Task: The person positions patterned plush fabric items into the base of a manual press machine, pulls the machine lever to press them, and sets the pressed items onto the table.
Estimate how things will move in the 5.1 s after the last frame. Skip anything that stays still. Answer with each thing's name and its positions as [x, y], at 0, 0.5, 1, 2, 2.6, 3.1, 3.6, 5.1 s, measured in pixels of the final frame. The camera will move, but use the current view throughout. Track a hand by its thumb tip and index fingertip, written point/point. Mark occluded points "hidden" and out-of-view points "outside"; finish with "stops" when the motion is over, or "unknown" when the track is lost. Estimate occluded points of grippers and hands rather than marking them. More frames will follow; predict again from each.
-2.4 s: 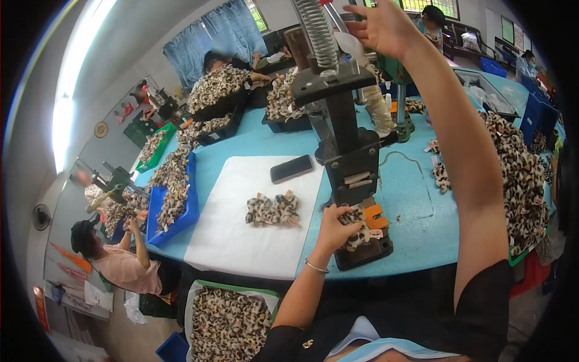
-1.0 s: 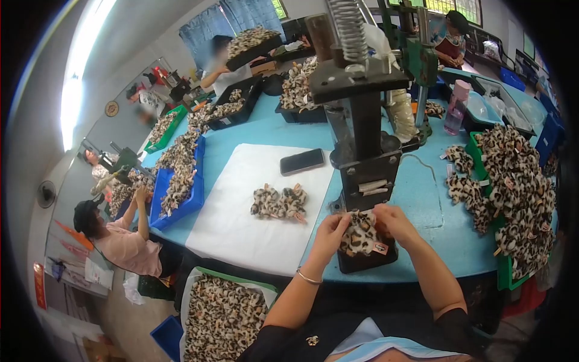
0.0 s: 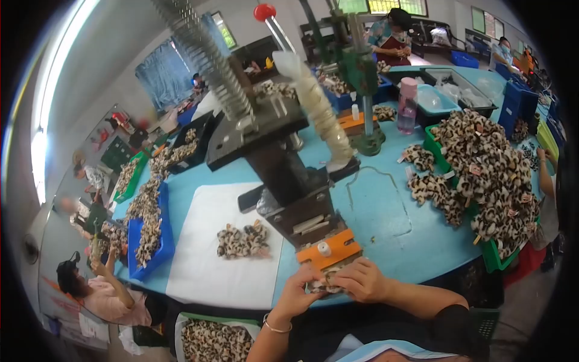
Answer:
leopard-print plush piece: [327, 281] [320, 258] [328, 260] [326, 260] [327, 261] [320, 264] [347, 300] [324, 258]
wrapped press lever with red knob: [302, 81] [302, 81] [302, 81] [302, 81] [299, 73] [289, 95] stops
left hand: [326, 290]/[323, 283] [313, 247]/[307, 240] [318, 250]/[320, 245] [327, 254]/[318, 243] [327, 253]/[312, 239] [309, 248]/[315, 249] [326, 280]/[332, 281] [314, 243]/[307, 232]
right hand: [342, 287]/[337, 281] [325, 249]/[325, 235] [327, 240]/[327, 234] [296, 41]/[290, 52] [291, 69]/[287, 62] [324, 249]/[327, 240] [343, 297]/[341, 283] [326, 247]/[328, 242]

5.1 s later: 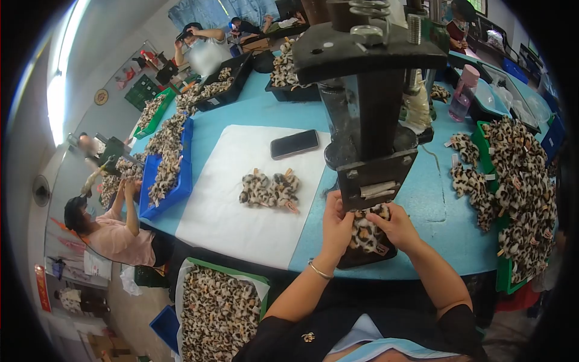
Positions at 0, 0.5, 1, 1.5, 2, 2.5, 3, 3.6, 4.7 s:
leopard-print plush piece: [369, 230] [375, 231] [374, 232] [375, 225] [376, 228] [367, 227] [246, 199] [242, 203] [242, 203]
leopard-print plush piece: [467, 180] [467, 180] [467, 180] [467, 180] [467, 180] [467, 180] [467, 180] [470, 181] [367, 255]
wrapped press lever with red knob: [415, 89] [415, 89] [415, 89] [415, 89] [504, 213] [412, 70] stops
left hand: [355, 209]/[351, 195] [365, 222]/[363, 211] [366, 225]/[359, 210] [367, 225]/[359, 209] [366, 225]/[360, 214] [363, 226]/[349, 216] [236, 206]/[233, 198] [346, 246]/[348, 240] [354, 254]/[355, 235]
right hand: [367, 217]/[369, 211] [371, 209]/[372, 203] [358, 210]/[356, 201] [468, 101]/[469, 75] [526, 220]/[518, 229] [422, 154]/[421, 145] [403, 230]/[407, 221] [472, 190]/[473, 182] [442, 342]/[471, 323]

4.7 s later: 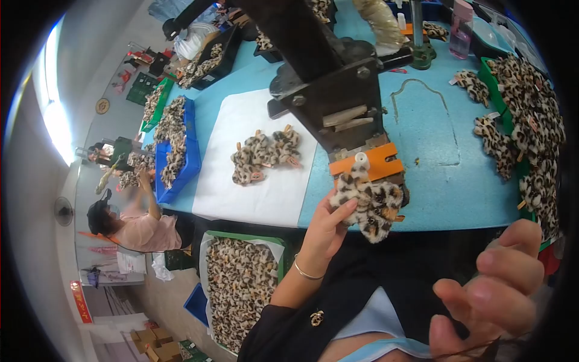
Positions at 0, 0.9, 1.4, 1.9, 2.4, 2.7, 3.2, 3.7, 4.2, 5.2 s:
leopard-print plush piece: [369, 203] [361, 200] [362, 196] [359, 196] [369, 196] [372, 208] [369, 202] [370, 201] [375, 209] [363, 175]
left hand: [353, 202]/[354, 181] [347, 200]/[349, 180] [346, 203]/[346, 181] [345, 202]/[345, 183] [368, 218]/[358, 189] [360, 199]/[361, 183] [352, 181]/[362, 176] [350, 183]/[357, 183] [357, 189]/[365, 182] [346, 158]/[349, 151]
right hand: [443, 316]/[479, 297] [430, 308]/[467, 289] [385, 315]/[427, 288] [451, 288]/[476, 270] [392, 203]/[388, 199] [387, 191]/[383, 196] [395, 160]/[388, 159] [413, 164]/[412, 160] [380, 188]/[372, 188] [377, 154]/[367, 136]

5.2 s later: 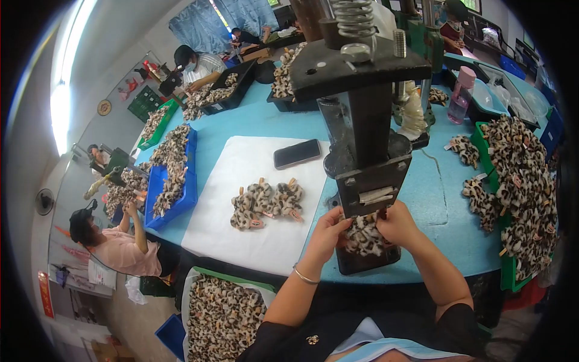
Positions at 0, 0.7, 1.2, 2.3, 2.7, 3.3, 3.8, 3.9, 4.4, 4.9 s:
leopard-print plush piece: [365, 235] [364, 237] [369, 235] [368, 232] [369, 236] [362, 231] [365, 243] [369, 247] [369, 253] [373, 237]
wrapped press lever with red knob: [398, 54] [398, 54] [398, 54] [398, 54] [500, 166] [396, 42] stops
left hand: [351, 219]/[354, 213] [349, 218]/[345, 205] [369, 226]/[363, 218] [369, 229]/[360, 218] [367, 225]/[360, 216] [338, 224]/[334, 230] [359, 239]/[351, 236] [365, 249]/[353, 242] [365, 262]/[362, 253] [356, 218]/[354, 205]
right hand: [378, 217]/[371, 200] [370, 216]/[361, 202] [368, 216]/[372, 216] [454, 111]/[474, 87] [527, 99]/[492, 64] [427, 160]/[422, 154] [369, 244]/[374, 229] [368, 256]/[373, 240] [380, 259]/[376, 254] [365, 223]/[363, 212]

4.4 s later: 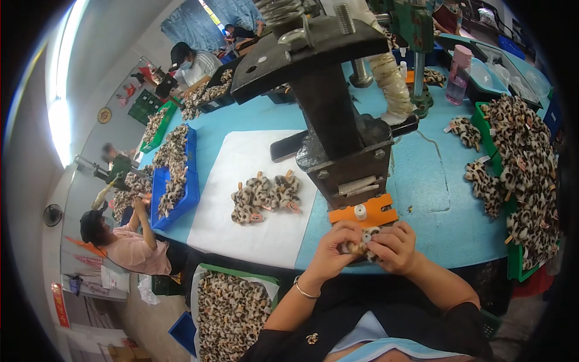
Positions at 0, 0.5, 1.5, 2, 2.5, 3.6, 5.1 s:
leopard-print plush piece: [365, 244] [369, 226] [364, 223] [368, 219] [366, 221] [365, 249] [367, 246]
wrapped press lever with red knob: [371, 25] [371, 25] [371, 25] [365, 2] [354, 8] [385, 57] [385, 57]
left hand: [361, 253]/[358, 244] [351, 208]/[348, 194] [364, 217]/[357, 205] [364, 220]/[355, 207] [364, 218]/[351, 198] [348, 234]/[350, 237] [358, 232]/[360, 233]
right hand: [376, 250]/[371, 245] [360, 213]/[358, 202] [361, 207]/[361, 194] outside outside [373, 234]/[371, 229] [377, 249]/[374, 238]

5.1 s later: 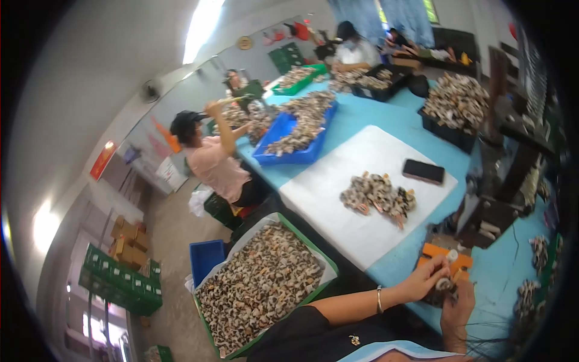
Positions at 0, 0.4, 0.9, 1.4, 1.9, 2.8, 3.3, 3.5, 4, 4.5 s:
leopard-print plush piece: [442, 287] [452, 267] [451, 272] [453, 268] [451, 270] [454, 268] [454, 269] [454, 271] [451, 267] [407, 230]
wrapped press lever with red knob: [533, 153] [533, 153] [533, 153] [533, 153] [533, 153] [533, 153] [533, 94] hidden [534, 114] [534, 114]
left hand: [445, 271]/[444, 273] [449, 268]/[450, 251] [444, 251]/[450, 242] [454, 265]/[453, 252] [450, 265]/[453, 249] [451, 266]/[454, 248] [450, 267]/[451, 251] [448, 268]/[449, 252] [450, 267]/[441, 254] [407, 234]/[400, 232]
right hand: [446, 295]/[451, 283] [455, 269]/[463, 257] [459, 264]/[460, 256] [463, 254]/[461, 245] [455, 253]/[456, 244] [473, 248]/[471, 242] [522, 66]/[521, 68] unknown

